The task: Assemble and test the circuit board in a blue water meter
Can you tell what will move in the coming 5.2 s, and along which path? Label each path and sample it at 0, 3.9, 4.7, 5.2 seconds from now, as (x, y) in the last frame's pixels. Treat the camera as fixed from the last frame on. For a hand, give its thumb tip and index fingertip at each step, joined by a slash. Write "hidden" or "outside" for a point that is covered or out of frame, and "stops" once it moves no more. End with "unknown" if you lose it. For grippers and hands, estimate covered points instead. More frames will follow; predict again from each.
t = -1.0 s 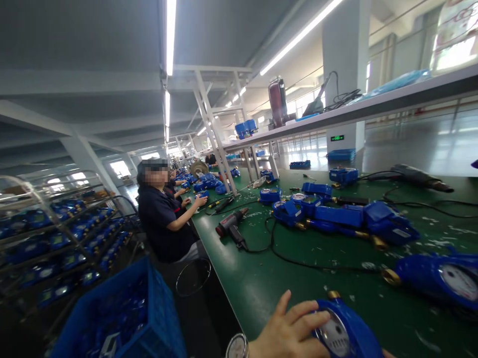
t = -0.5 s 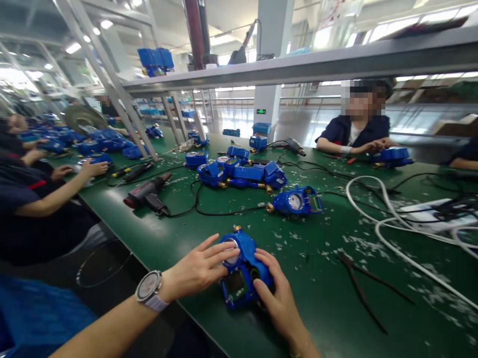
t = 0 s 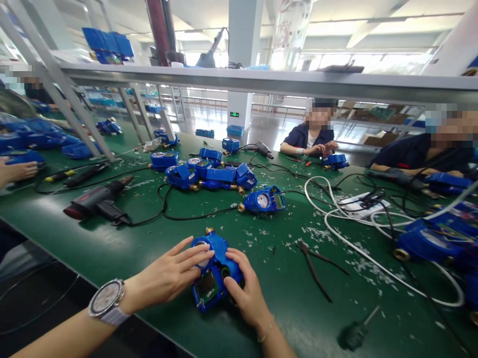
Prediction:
blue water meter with exposed circuit board: (212, 268) (216, 258) (228, 225) (227, 227)
left hand: (197, 277)/(196, 278) (204, 287)/(212, 252) (213, 225)/(225, 215) unknown

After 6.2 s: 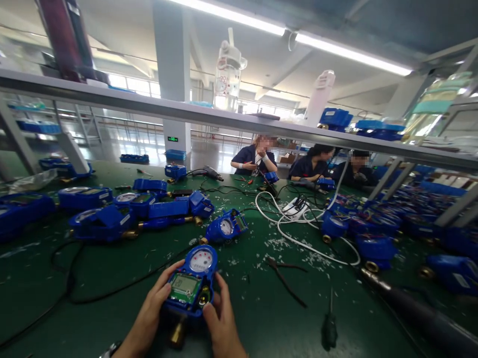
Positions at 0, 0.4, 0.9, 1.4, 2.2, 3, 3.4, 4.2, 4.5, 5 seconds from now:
black pliers: (282, 273) (282, 273) (282, 273) (285, 280) (213, 306) (215, 298) (216, 294) (216, 295) (214, 294) (214, 291)
left hand: (171, 277)/(181, 262) (170, 282)/(178, 264) (188, 311)/(186, 281) (182, 305)/(178, 283) (189, 309)/(183, 282) (180, 290)/(186, 277) (176, 286)/(185, 280) (188, 303)/(189, 271) (188, 303)/(189, 271) (192, 303)/(187, 261)
right hand: (209, 303)/(214, 274) (208, 304)/(216, 272) (262, 273)/(274, 253) (288, 278)/(290, 276) (231, 299)/(237, 289) (226, 296)/(230, 280) (226, 297)/(229, 286) (222, 295)/(231, 282) (225, 298)/(234, 285) (225, 294)/(231, 280)

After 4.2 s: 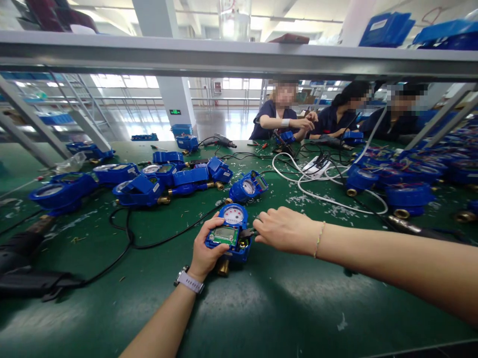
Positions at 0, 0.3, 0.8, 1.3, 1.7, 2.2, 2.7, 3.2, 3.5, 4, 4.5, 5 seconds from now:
black pliers: (255, 233) (254, 233) (253, 231) (248, 230) (249, 231) (248, 228) (248, 230) (253, 231) (257, 234) (262, 209) (255, 234) (246, 232)
left hand: (228, 244)/(223, 223) (228, 244)/(223, 222) (230, 244)/(219, 216) (231, 249)/(222, 224) (232, 249)/(223, 224) (229, 247)/(221, 220) (230, 249)/(222, 224) (232, 251)/(223, 225) (236, 252)/(226, 226) (228, 247)/(219, 218) (226, 244)/(219, 223) (225, 243)/(220, 224)
right hand: (256, 238)/(262, 229) (258, 240)/(265, 231) (258, 238)/(261, 228) (250, 238)/(258, 228) (253, 238)/(260, 231) (251, 233)/(255, 225) (254, 235)/(259, 225) (260, 238)/(265, 231) (260, 239)/(265, 231) (268, 218)/(273, 209) (263, 239)/(268, 229) (252, 239)/(257, 228)

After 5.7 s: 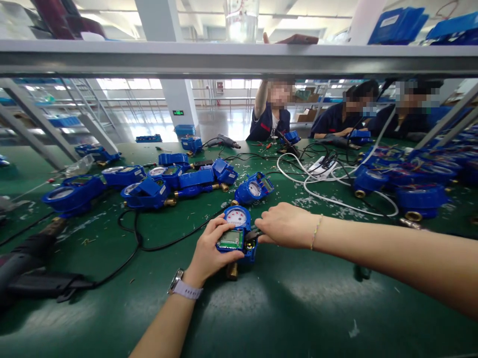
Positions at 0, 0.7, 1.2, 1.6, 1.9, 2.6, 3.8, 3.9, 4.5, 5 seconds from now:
blue water meter with exposed circuit board: (237, 236) (240, 237) (229, 239) (224, 238) (222, 237) (244, 246) (242, 242) (241, 243) (233, 247) (230, 258)
black pliers: (258, 234) (263, 236) (291, 232) (283, 239) (292, 243) stops
left hand: (243, 251)/(235, 227) (243, 248)/(236, 228) (222, 244)/(223, 229) (218, 244)/(205, 220) (210, 240)/(191, 219) (230, 254)/(203, 224) (230, 258)/(210, 227) (229, 260)/(211, 226) (230, 264)/(213, 230) (196, 294)/(190, 261)
right hand: (259, 241)/(265, 230) (264, 244)/(268, 233) (291, 237)/(294, 230) (280, 241)/(283, 237) (258, 238)/(259, 222) (239, 280)/(235, 259) (242, 269)/(236, 266) (240, 274)/(236, 266) (236, 274)/(236, 257) (236, 279)/(238, 250)

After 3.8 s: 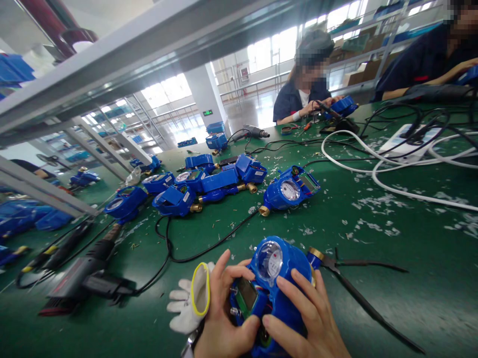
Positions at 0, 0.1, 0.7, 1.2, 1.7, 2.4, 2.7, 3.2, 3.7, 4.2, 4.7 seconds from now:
blue water meter with exposed circuit board: (270, 293) (270, 294) (251, 317) (248, 333) (212, 356) (243, 309) (251, 312) (314, 357) outside (327, 344) (319, 333)
black pliers: (356, 283) (356, 283) (356, 283) (356, 283) (356, 283) (356, 283) (356, 283) (356, 283) (356, 283) (356, 283) (375, 298)
white work glove with yellow cuff: (191, 299) (191, 299) (191, 299) (189, 299) (284, 356) (270, 351) (288, 346) outside outside outside outside
left hand: (256, 307)/(226, 254) (255, 305)/(228, 253) (255, 324)/(227, 265) (218, 334)/(210, 290) outside (257, 314)/(246, 256) (266, 327)/(251, 268) outside/(339, 340) outside outside/(347, 343) outside/(337, 342)
right hand: (275, 322)/(265, 322) (272, 333)/(265, 321) (268, 329)/(265, 304) (267, 337)/(267, 297) (305, 352)/(344, 329) outside/(266, 318) (274, 334)/(268, 294) outside/(345, 341) outside (366, 307)/(348, 274) (385, 314)/(364, 279)

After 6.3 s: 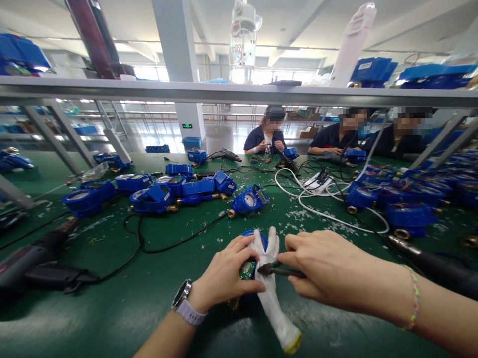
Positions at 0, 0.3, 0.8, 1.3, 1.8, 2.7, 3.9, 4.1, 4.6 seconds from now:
white work glove with yellow cuff: (270, 285) (269, 285) (270, 286) (269, 287) (270, 286) (271, 286) (270, 279) (269, 277) (268, 275)
left hand: (262, 292)/(259, 265) (263, 294)/(260, 264) (260, 289)/(257, 247) (260, 294)/(252, 245) (261, 296)/(261, 260) (251, 302)/(255, 253) (241, 296)/(245, 245) stops
right hand: (293, 273)/(289, 270) (292, 275)/(288, 270) (282, 274)/(281, 270) (287, 280)/(283, 276) (289, 280)/(283, 277) (285, 277)/(273, 268) (281, 274)/(281, 265) (280, 275)/(281, 266) (275, 276)/(276, 268)

